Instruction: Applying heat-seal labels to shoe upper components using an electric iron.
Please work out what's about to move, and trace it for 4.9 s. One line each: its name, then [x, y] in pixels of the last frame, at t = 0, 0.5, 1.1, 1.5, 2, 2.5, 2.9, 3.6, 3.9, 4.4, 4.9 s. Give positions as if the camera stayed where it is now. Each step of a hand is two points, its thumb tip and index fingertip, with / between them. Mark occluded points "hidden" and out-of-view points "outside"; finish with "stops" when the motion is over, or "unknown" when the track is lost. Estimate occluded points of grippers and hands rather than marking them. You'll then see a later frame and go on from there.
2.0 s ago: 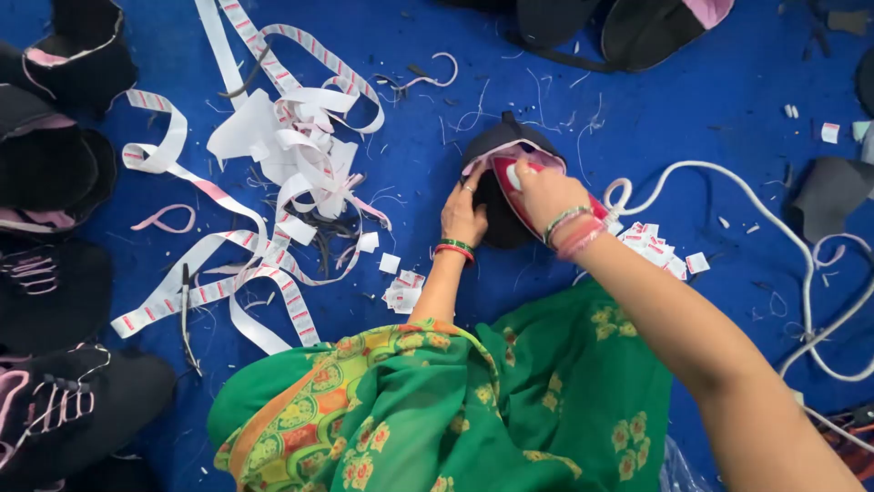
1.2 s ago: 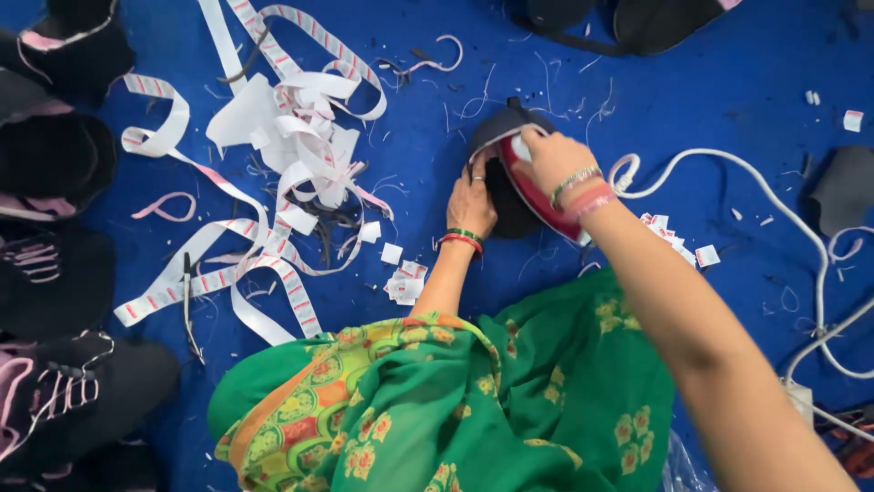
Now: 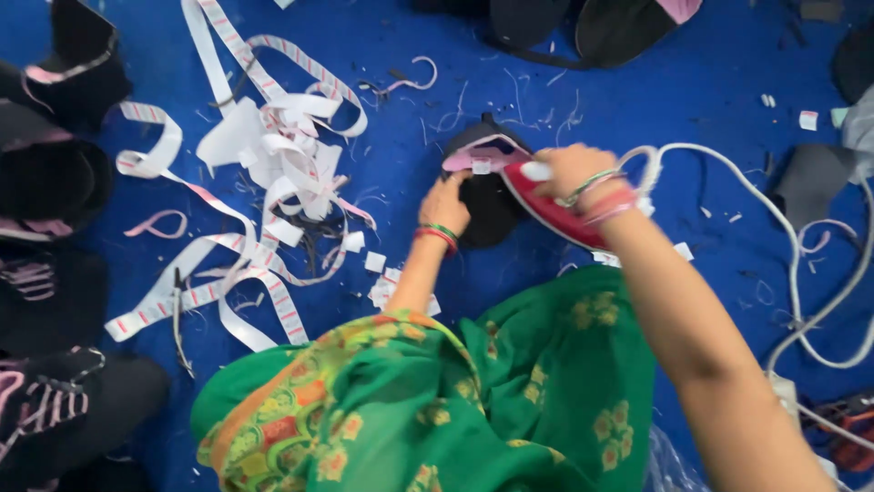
red and white electric iron: [557, 202] [650, 128] [654, 165] [631, 115] stops
black shoe upper with pink lining: [486, 184] [541, 23] [502, 59] [502, 59] [502, 59] [502, 59] hidden hidden hidden hidden hidden
black shoe upper with pink lining: [79, 403] [79, 403] [79, 403] [70, 438] [356, 217] [467, 199] [460, 196] [507, 170] stops
small white label: [681, 251] [681, 251] [681, 251] [681, 251] [681, 251] [681, 251] [681, 251] [677, 212] [626, 209] [521, 204] [473, 186]
left hand: [454, 198]/[468, 172] [499, 73]/[490, 37] [112, 451]/[100, 438] [58, 449]/[8, 447] [325, 242]/[317, 208] [379, 191]/[359, 161] [420, 195]/[409, 183] [265, 184]/[225, 152] [384, 154]/[375, 122] [497, 206]/[505, 200] [447, 196]/[458, 191]
right hand: [537, 196]/[537, 162] [638, 144]/[668, 132] [636, 181]/[670, 161] [643, 211]/[661, 200] [509, 221]/[480, 220] [494, 226]/[504, 197] [484, 236]/[494, 202] [666, 216]/[674, 214] [688, 207]/[703, 210] [531, 225]/[533, 221] [500, 212]/[511, 176]

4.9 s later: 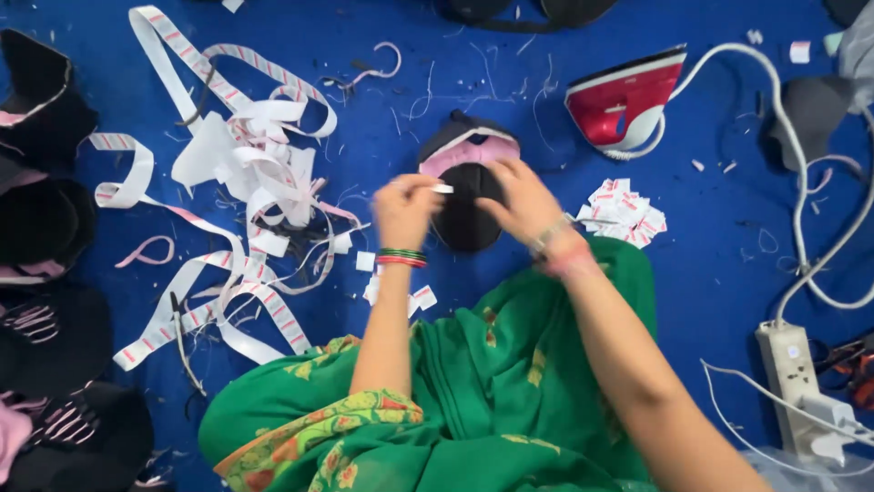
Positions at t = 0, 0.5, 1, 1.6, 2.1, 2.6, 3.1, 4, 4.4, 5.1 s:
red and white electric iron: [624, 104] [624, 104] [624, 104] [624, 104] [624, 104] [624, 104] [624, 104] [624, 104] [624, 104] [585, 128]
black shoe upper with pink lining: [468, 180] [466, 153] [459, 147] [455, 150] [453, 155] [453, 152] [455, 155] [456, 160] [450, 161] [451, 168]
small white label: [442, 189] [456, 139] [454, 140] [446, 139] hidden hidden hidden hidden [450, 143] [453, 144]
left hand: [425, 188]/[436, 182] [443, 143]/[445, 143] [442, 141]/[444, 145] [450, 169]/[446, 142] [450, 169]/[446, 139] [449, 167]/[445, 137] [450, 172]/[449, 143] stops
right hand: [484, 200]/[493, 160] [477, 183]/[467, 154] [469, 189]/[459, 149] [473, 181]/[453, 137] [474, 183]/[454, 138] [474, 187]/[461, 142] [474, 188]/[461, 141] [475, 188]/[458, 141] [505, 174]/[513, 142] [573, 128]/[600, 87]

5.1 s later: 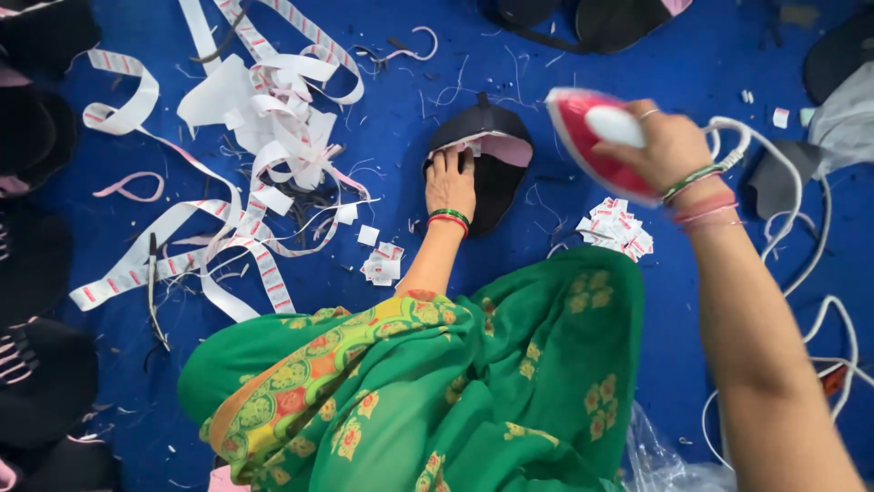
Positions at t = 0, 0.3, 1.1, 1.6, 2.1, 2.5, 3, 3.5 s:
red and white electric iron: [615, 144] [524, 171] [517, 170] [500, 175] [517, 177] [492, 173] [509, 173] [492, 164]
left hand: [464, 173]/[466, 148] [463, 172]/[465, 150] [454, 176]/[460, 151] [442, 178]/[438, 131] [444, 179]/[438, 138] [445, 180]/[440, 137] [443, 177]/[449, 140] [444, 179]/[447, 139]
right hand: [597, 144]/[625, 109] [491, 173]/[498, 141] [487, 162]/[497, 130] [476, 156]/[491, 133] [487, 174]/[494, 155] [472, 159]/[485, 136] [486, 160]/[502, 137] [470, 149]/[485, 123]

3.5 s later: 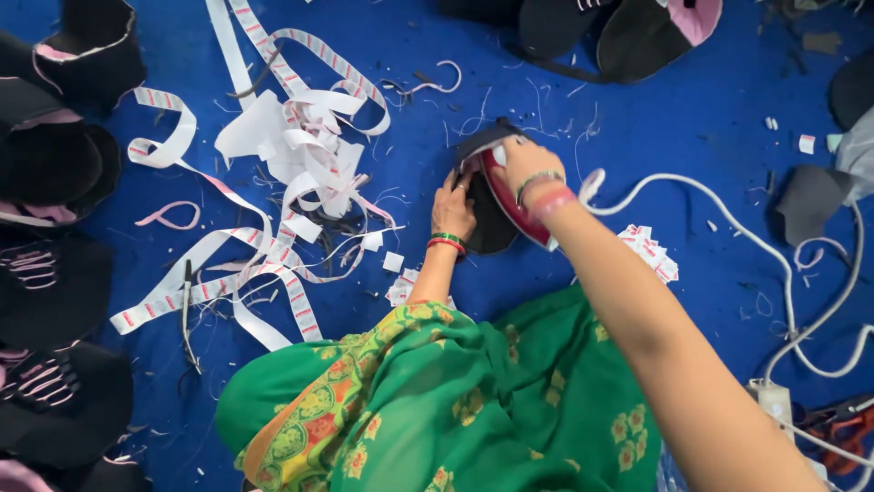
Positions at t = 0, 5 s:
left hand: [469, 204]/[471, 165] [60, 439]/outside
right hand: [495, 174]/[508, 150] [566, 186]/[573, 189]

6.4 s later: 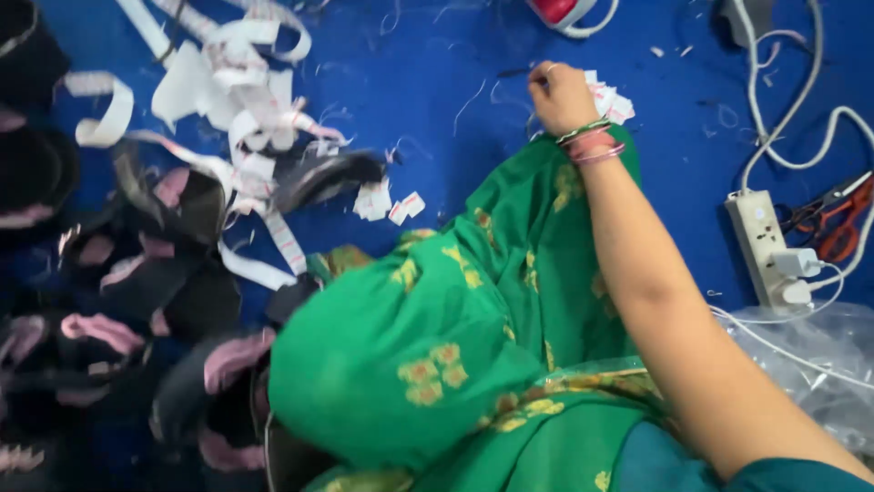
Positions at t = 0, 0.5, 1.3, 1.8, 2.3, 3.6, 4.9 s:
black shoe upper with pink lining: [325, 178] [415, 69] [456, 91] [459, 62] [470, 50] [446, 66] [450, 84]
left hand: [90, 444]/[103, 375] [111, 457]/[100, 412] [479, 120]/[488, 88] [432, 1]/outside [456, 36]/[442, 28] [454, 61]/[449, 46] [424, 44]/[422, 42]
right hand: [532, 84]/[533, 77] [521, 104]/[524, 95] [493, 88]/[489, 66] [498, 102]/[504, 80] [496, 94]/[502, 51] [636, 43]/[642, 32] [459, 100]/[450, 65]

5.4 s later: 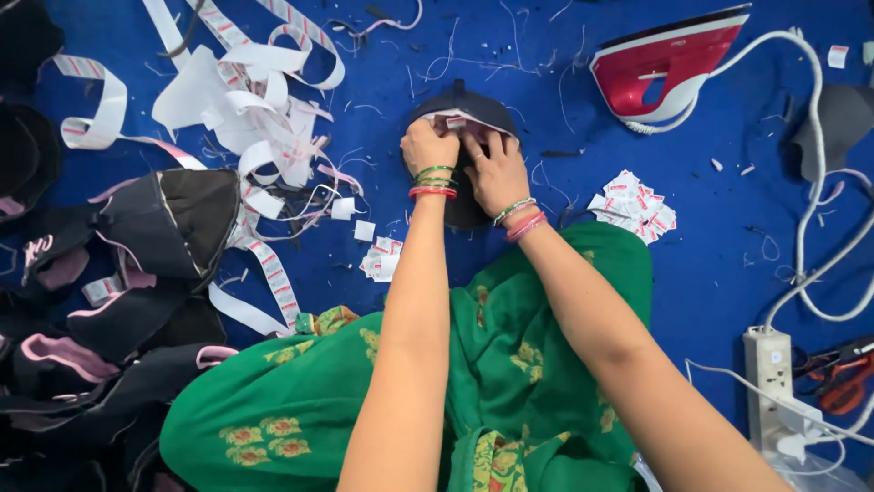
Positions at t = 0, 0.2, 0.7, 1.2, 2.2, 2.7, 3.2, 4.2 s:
red and white electric iron: [662, 68] [662, 68] [662, 68] [662, 68] [632, 103] [518, 157] [520, 156] [498, 161]
black shoe upper with pink lining: [462, 153] [465, 149] [468, 149] [467, 143] [469, 139] [474, 141] stops
left hand: [448, 126]/[439, 131] [451, 136]/[445, 130] [453, 147]/[455, 122] [452, 155]/[453, 117] [448, 159]/[452, 114] [453, 155]/[463, 114] [457, 159]/[466, 113] [452, 171]/[442, 123]
right hand: [469, 173]/[466, 128] [470, 168]/[464, 133] [469, 165]/[470, 122] [468, 158]/[469, 119] [627, 113]/[662, 90] [482, 147]/[503, 112] [487, 137]/[513, 108] [473, 139]/[490, 113]

